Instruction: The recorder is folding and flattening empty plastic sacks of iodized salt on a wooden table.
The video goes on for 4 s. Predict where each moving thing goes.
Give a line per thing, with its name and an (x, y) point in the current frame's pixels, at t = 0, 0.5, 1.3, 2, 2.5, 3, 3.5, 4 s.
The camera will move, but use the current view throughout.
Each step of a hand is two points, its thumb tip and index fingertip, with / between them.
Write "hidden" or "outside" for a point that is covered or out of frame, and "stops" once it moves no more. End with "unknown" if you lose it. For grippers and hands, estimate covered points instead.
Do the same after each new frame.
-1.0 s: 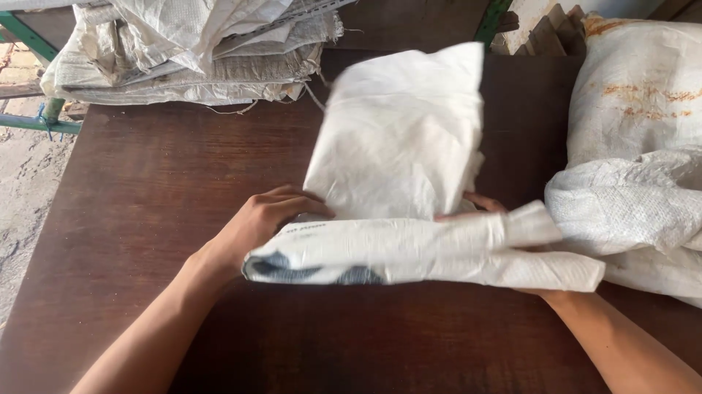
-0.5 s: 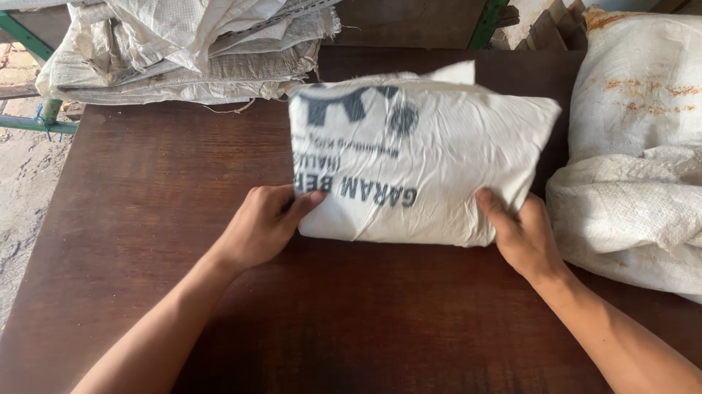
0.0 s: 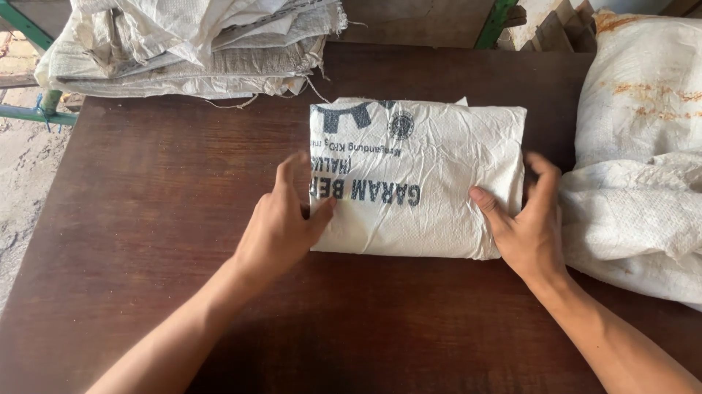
white printed plastic salt sack: (417, 178) (397, 177) (403, 180) (403, 195) (411, 166) (389, 202) (387, 188) (478, 92)
left hand: (331, 205)/(297, 156) (342, 219)/(371, 168) (373, 176)/(366, 127) (316, 227)/(318, 199) (332, 197)/(313, 139) (340, 183)/(290, 138) (331, 268)/(358, 198) (473, 175)/(415, 76)
right hand: (474, 195)/(513, 165) (465, 197)/(452, 174) (414, 197)/(423, 146) (476, 307)/(435, 201) (510, 163)/(509, 160) (406, 283)/(389, 207) (415, 242)/(382, 220) (446, 163)/(482, 119)

